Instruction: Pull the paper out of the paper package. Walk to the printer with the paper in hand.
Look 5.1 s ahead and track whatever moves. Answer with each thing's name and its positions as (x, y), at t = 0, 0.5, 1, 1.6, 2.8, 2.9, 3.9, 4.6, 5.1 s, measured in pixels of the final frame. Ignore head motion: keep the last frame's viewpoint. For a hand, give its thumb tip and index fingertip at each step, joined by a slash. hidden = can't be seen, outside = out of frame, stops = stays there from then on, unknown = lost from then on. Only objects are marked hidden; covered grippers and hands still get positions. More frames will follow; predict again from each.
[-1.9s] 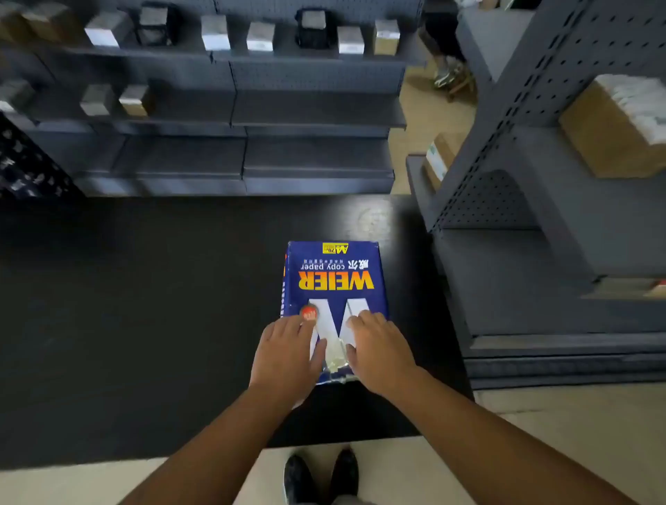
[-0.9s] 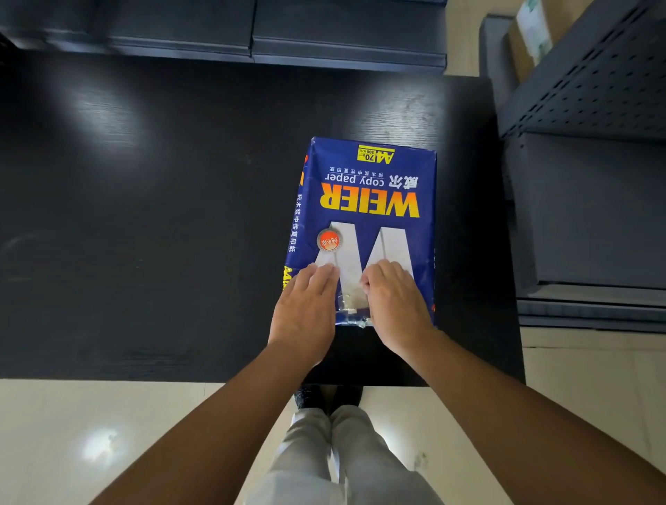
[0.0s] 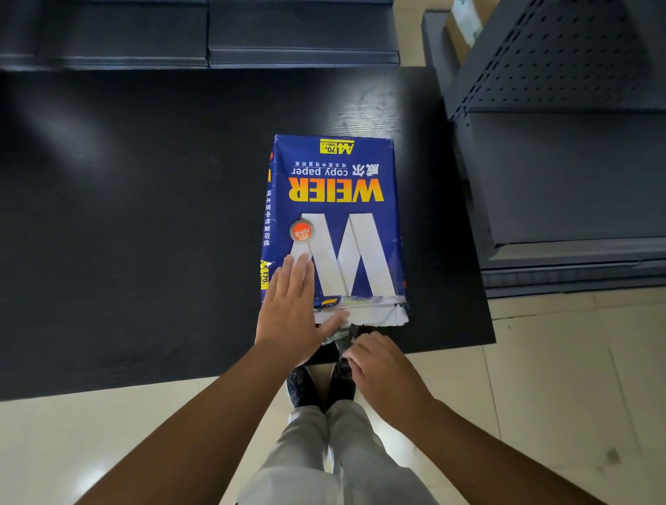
stack of white paper: hidden hidden hidden hidden (335, 342) (334, 346) (391, 486) outside outside
left hand: (346, 309)/(309, 260) (347, 314)/(310, 260) (348, 315)/(310, 261) (346, 316)/(310, 260) (285, 351)/(267, 314) (283, 341)/(271, 312) outside/(306, 487) outside unknown
right hand: (355, 364)/(349, 365) (390, 307)/(394, 296) (381, 306)/(382, 302) (382, 302)/(389, 303) (387, 329)/(395, 303) (385, 338)/(396, 304) (468, 504)/(462, 445) outside outside

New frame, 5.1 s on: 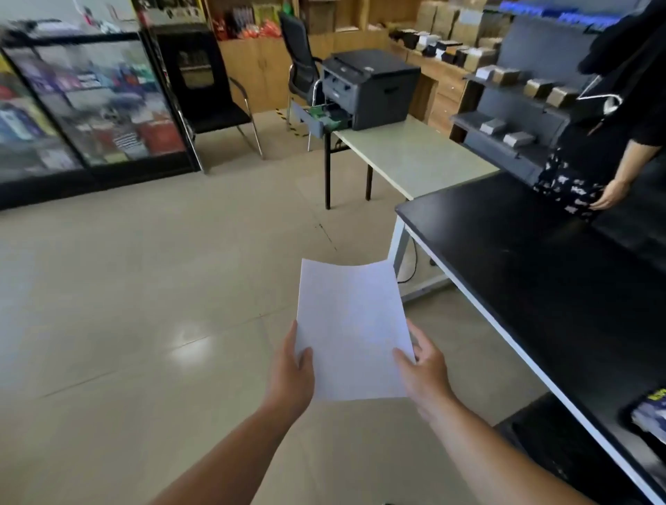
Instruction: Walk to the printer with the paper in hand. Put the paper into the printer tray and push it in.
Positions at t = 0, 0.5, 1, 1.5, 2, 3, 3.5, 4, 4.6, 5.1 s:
stack of white paper: (352, 330) (329, 247) (317, 193) (280, 156) (265, 129) (243, 87) (282, 84) (306, 95) (318, 103) (324, 106)
left hand: (305, 351)/(304, 315) (295, 268)/(290, 243) (290, 211)/(282, 194) (259, 173)/(253, 160) (247, 141)/(239, 134) (227, 95)/(223, 89) (266, 87)/(266, 81) (293, 94)/(299, 89) (307, 103)/(314, 103) (311, 104)/(316, 105)
right hand: (400, 354)/(400, 321) (368, 260)/(366, 240) (349, 203)/(349, 188) (308, 163)/(308, 151) (290, 135)/(290, 126) (262, 95)/(264, 88) (295, 96)/(302, 91) (311, 107)/(321, 108) (319, 112)/(330, 113) (328, 116)/(339, 119)

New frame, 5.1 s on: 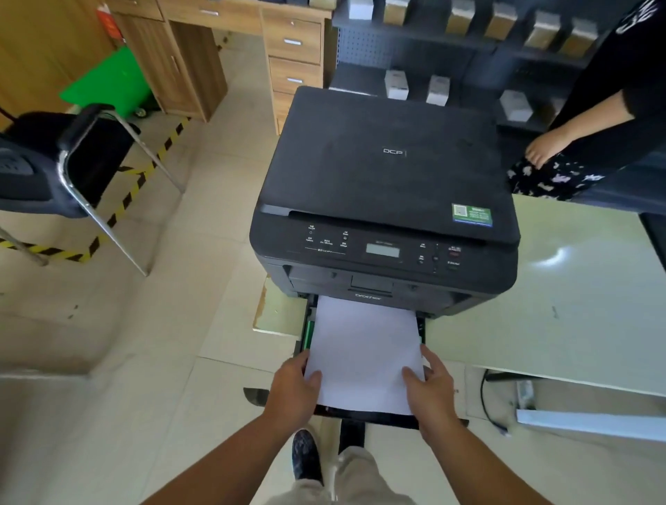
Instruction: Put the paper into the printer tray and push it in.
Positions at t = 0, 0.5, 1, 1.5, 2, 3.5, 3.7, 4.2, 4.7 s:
stack of white paper: (365, 353) (367, 337) stops
black printer paper tray: (362, 380) (362, 380) (362, 380) (362, 380) (362, 380) (362, 380) (362, 380) (362, 380) (361, 356)
left hand: (317, 370)/(320, 353) (313, 353)/(315, 342) (307, 343)/(309, 342) (309, 351)/(313, 351) (308, 355)/(320, 338) (298, 364)/(316, 352) (298, 362)/(315, 353) (348, 468)/(341, 471) (341, 441)/(345, 414)
right hand: (408, 370)/(422, 347) (404, 344)/(415, 335) (416, 359)/(422, 360) (421, 359)/(419, 367) (414, 358)/(415, 365) (419, 357)/(423, 362) (419, 356)/(422, 362) (376, 439)/(393, 460) (380, 437)/(378, 418)

